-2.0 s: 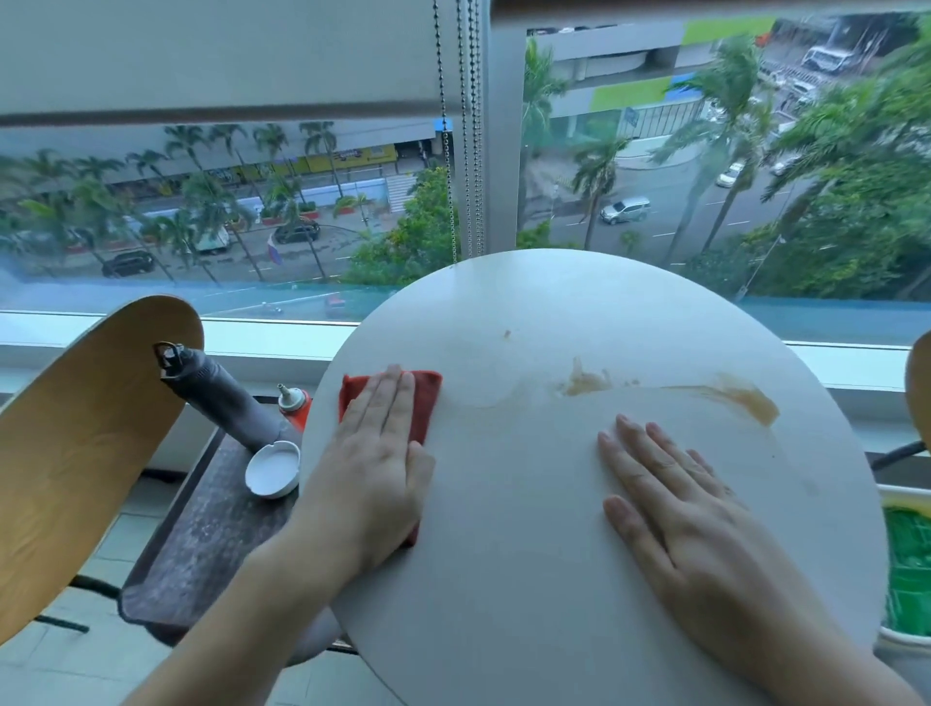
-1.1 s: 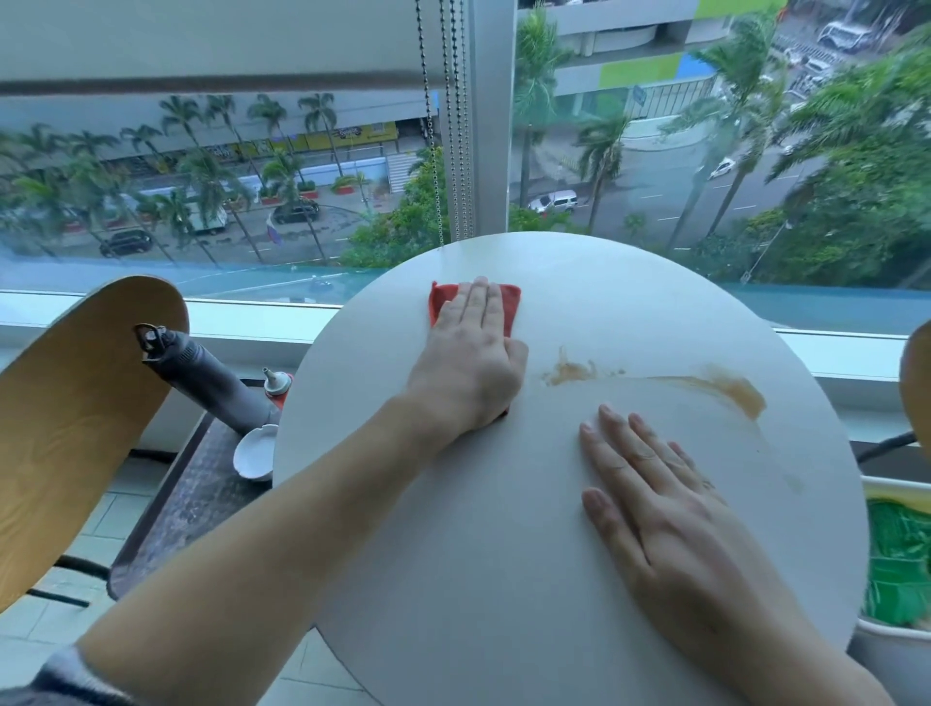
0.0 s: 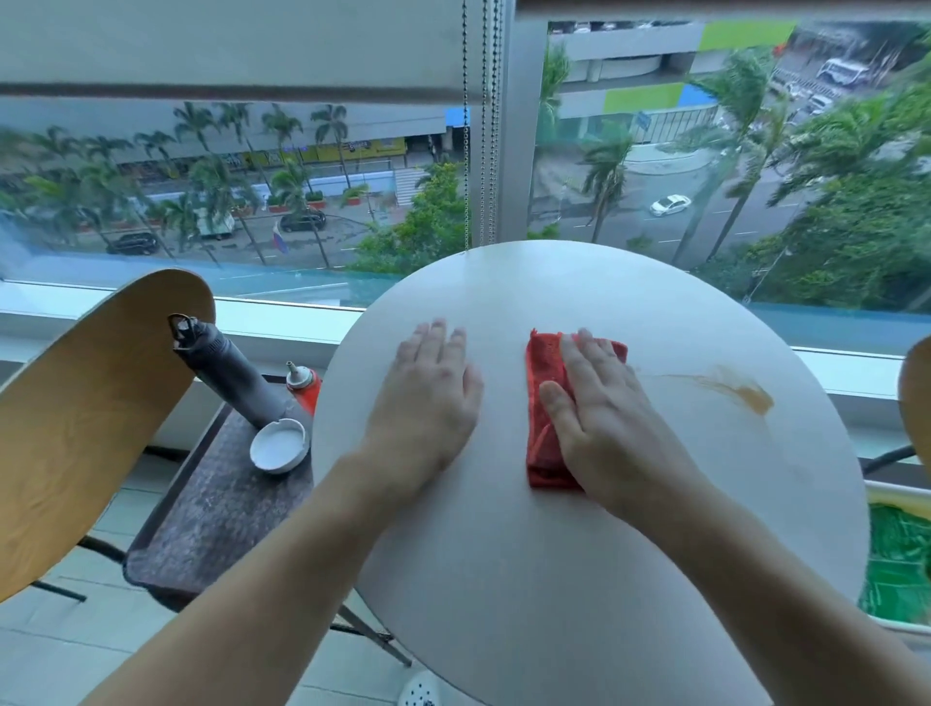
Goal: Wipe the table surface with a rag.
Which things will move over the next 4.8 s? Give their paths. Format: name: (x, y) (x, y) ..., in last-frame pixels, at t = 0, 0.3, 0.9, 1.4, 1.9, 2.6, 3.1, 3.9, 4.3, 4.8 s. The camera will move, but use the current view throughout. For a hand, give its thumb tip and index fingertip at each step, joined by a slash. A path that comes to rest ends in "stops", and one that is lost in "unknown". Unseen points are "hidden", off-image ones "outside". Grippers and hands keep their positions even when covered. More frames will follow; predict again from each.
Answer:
red rag: (553, 410) (581, 361) (627, 345) (691, 412) (636, 407) (683, 360) (767, 422) (731, 372) (778, 390) (828, 452)
left hand: (473, 361)/(457, 323) (474, 367)/(451, 318) (473, 366)/(452, 320) (474, 369)/(453, 323) (474, 368)/(453, 321) (477, 370)/(455, 329) (549, 411)/(534, 351) stops
right hand: (548, 380)/(567, 328) (516, 370)/(546, 320) (597, 362)/(601, 314) (654, 436)/(660, 375) (585, 432)/(596, 370) (658, 379)/(652, 328) (737, 445)/(738, 383) (704, 390)/(708, 338) (753, 408)/(758, 354) (799, 477)/(804, 414)

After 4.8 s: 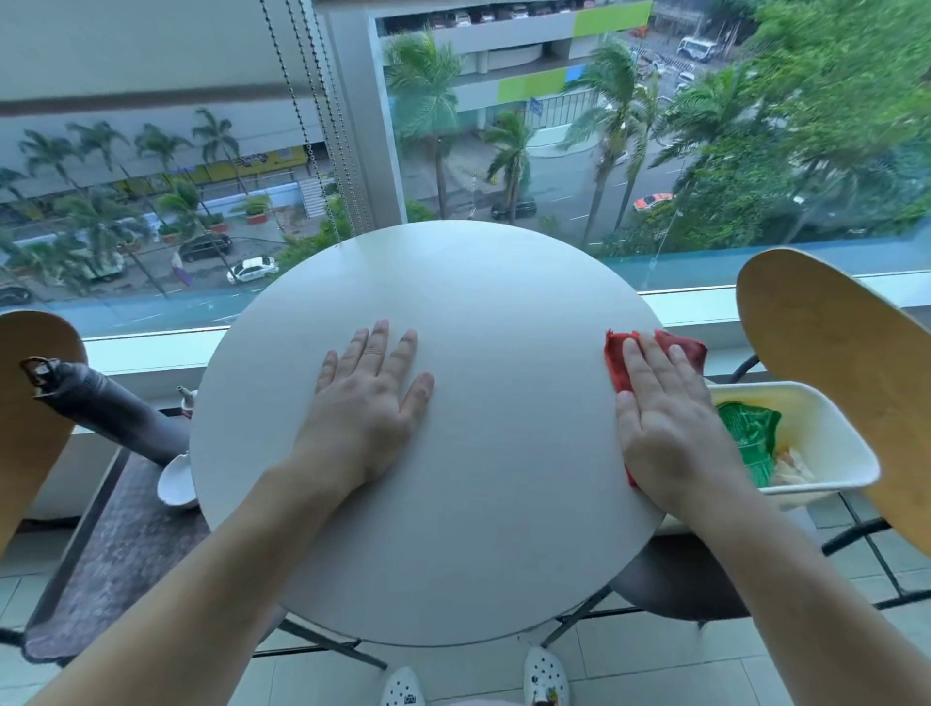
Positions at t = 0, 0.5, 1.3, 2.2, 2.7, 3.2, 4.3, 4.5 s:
red rag: (652, 361) (579, 390) (583, 324) (573, 436) (494, 368) (567, 342) (450, 310) (444, 284)
left hand: (423, 373)/(408, 323) (424, 372)/(409, 322) (424, 373)/(410, 324) (422, 374)/(409, 324) (424, 371)/(409, 320) (422, 373)/(407, 321) (403, 336)/(382, 292) (402, 337)/(382, 292)
right hand: (630, 386)/(635, 334) (539, 433)/(547, 370) (563, 347)/(560, 299) (532, 505)/(536, 435) (458, 403)/(458, 342) (543, 369)/(545, 315) (427, 341)/(421, 294) (424, 310)/(417, 266)

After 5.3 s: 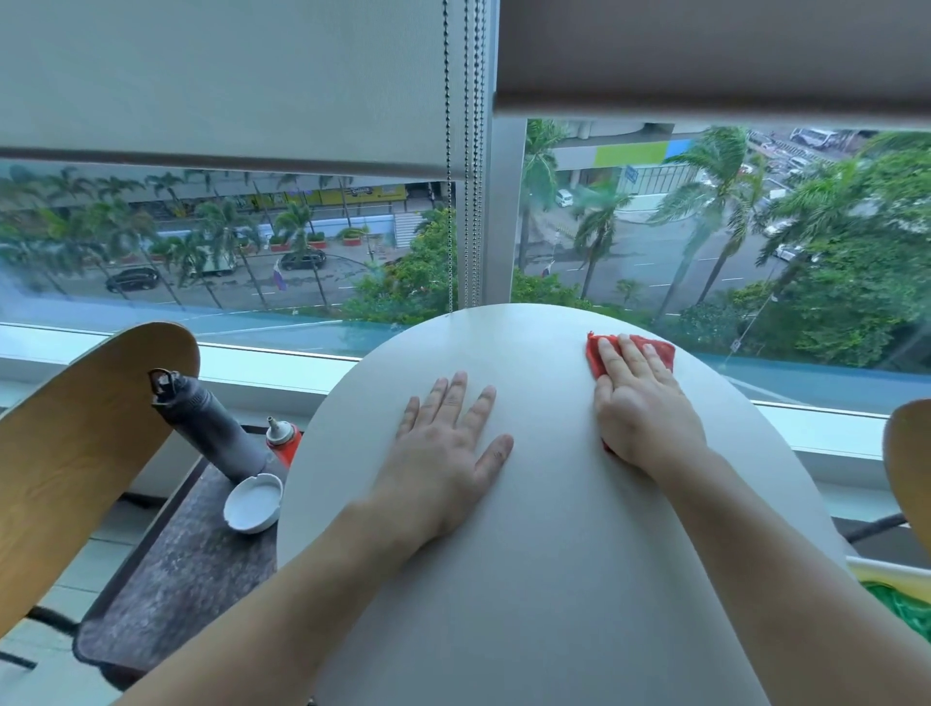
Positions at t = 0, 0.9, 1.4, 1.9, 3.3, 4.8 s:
red rag: (630, 360) (693, 439) (606, 480) (528, 488) (481, 540) (466, 485)
left hand: (503, 434)/(489, 378) (505, 435)/(490, 380) (504, 432)/(487, 380) (489, 448)/(492, 424) (496, 546)/(484, 462) (490, 496)/(480, 425)
right hand: (608, 373)/(608, 336) (655, 464)/(666, 409) (558, 539)/(564, 482) (494, 479)/(492, 425) (616, 472)/(618, 418) (609, 474)/(616, 420)

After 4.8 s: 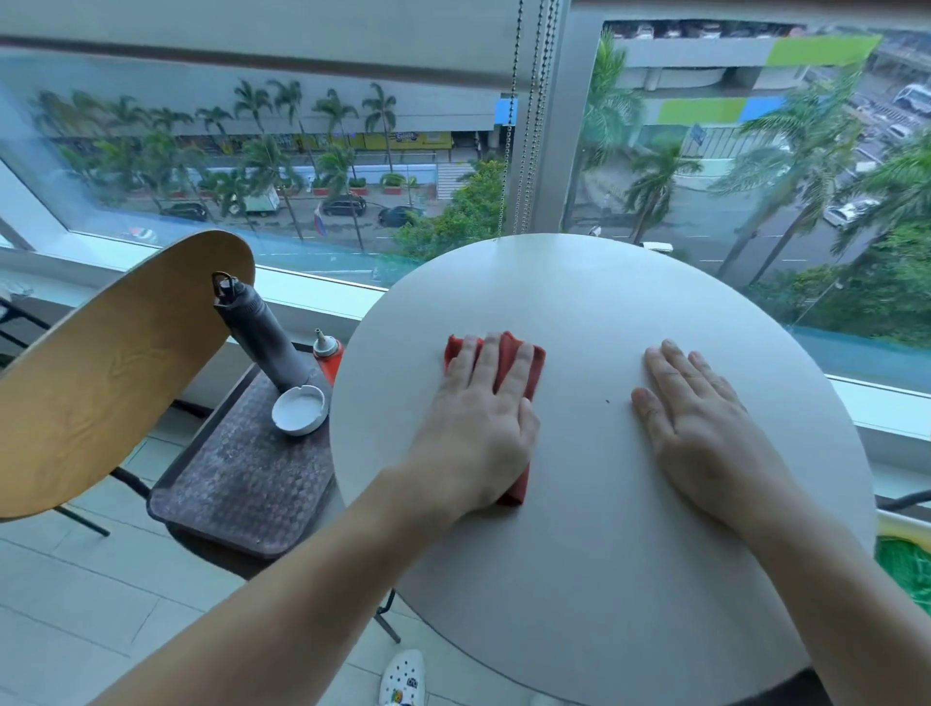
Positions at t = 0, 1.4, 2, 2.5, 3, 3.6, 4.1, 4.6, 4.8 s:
red rag: (502, 386) (543, 383) (701, 400) (702, 445) (704, 504) (729, 435) (731, 457) (732, 482) (700, 489)
left hand: (524, 395)/(520, 336) (441, 389)/(446, 351) (439, 384)/(447, 345) (439, 386)/(447, 348) (438, 390)/(446, 354) (437, 391)/(447, 355) (439, 390)/(450, 353) (439, 392)/(448, 356) (439, 392)/(449, 367)
right hand: (641, 391)/(654, 345) (521, 378)/(541, 324) (687, 394)/(710, 346) unknown

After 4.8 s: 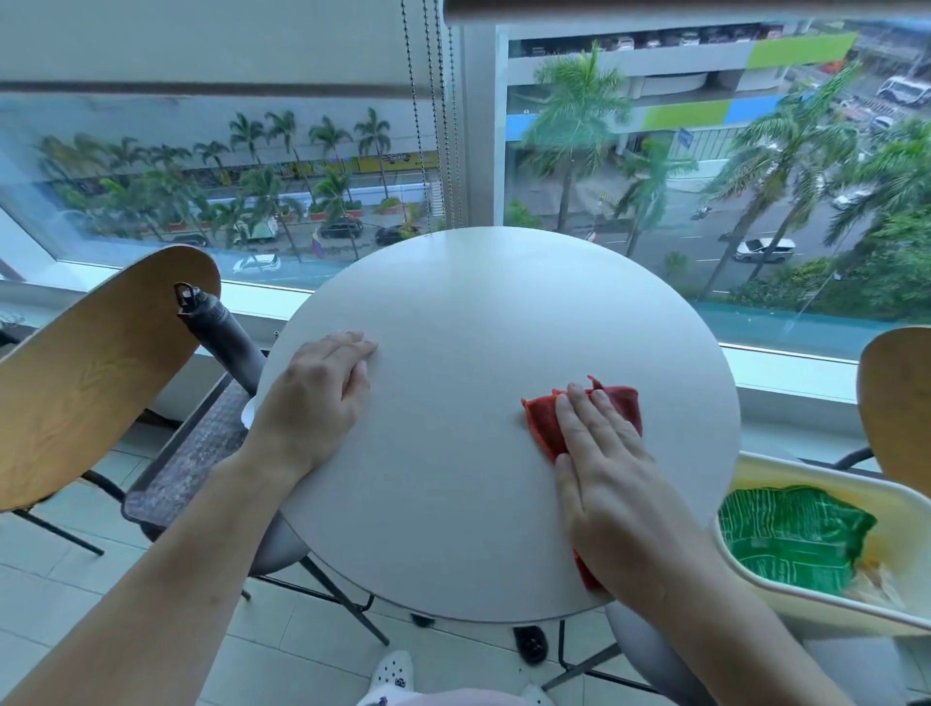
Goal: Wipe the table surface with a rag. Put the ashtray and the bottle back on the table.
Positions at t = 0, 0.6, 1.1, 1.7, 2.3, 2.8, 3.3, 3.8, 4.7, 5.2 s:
red rag: (575, 434) (566, 495) (574, 492) (329, 464) (40, 405) (97, 427) (183, 464) (198, 476) (209, 475) (209, 475)
left hand: (357, 368)/(369, 347) (556, 410)/(539, 380) (547, 404)/(525, 417) (304, 391)/(315, 406) (50, 388)/(79, 393) (97, 414)/(107, 422) (176, 457)/(183, 461) (188, 472)/(192, 472) (226, 410)/(233, 408) (237, 412)/(247, 407)
right hand: (562, 451)/(562, 391) (571, 458)/(562, 417) (579, 480)/(606, 482) (397, 418)/(425, 439) (159, 367)/(160, 375) (197, 414)/(187, 417) (245, 465)/(239, 466) (255, 471)/(254, 472) (282, 404)/(286, 413) (277, 410)/(284, 411)

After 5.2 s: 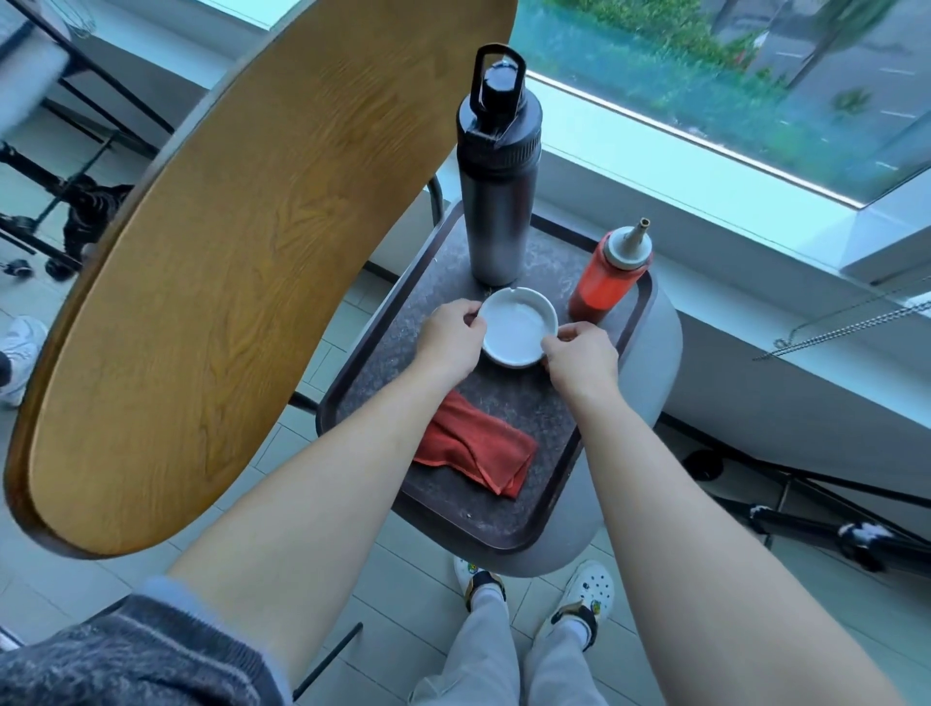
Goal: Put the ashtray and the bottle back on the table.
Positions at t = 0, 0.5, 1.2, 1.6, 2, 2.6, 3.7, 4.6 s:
white round ashtray: (515, 326) (515, 307) (898, 274) hidden hidden hidden hidden hidden
left hand: (478, 317)/(483, 305) (464, 305)/(474, 290) (769, 206)/(760, 189) unknown
right hand: (549, 335)/(550, 333) (561, 314)/(550, 316) outside unknown

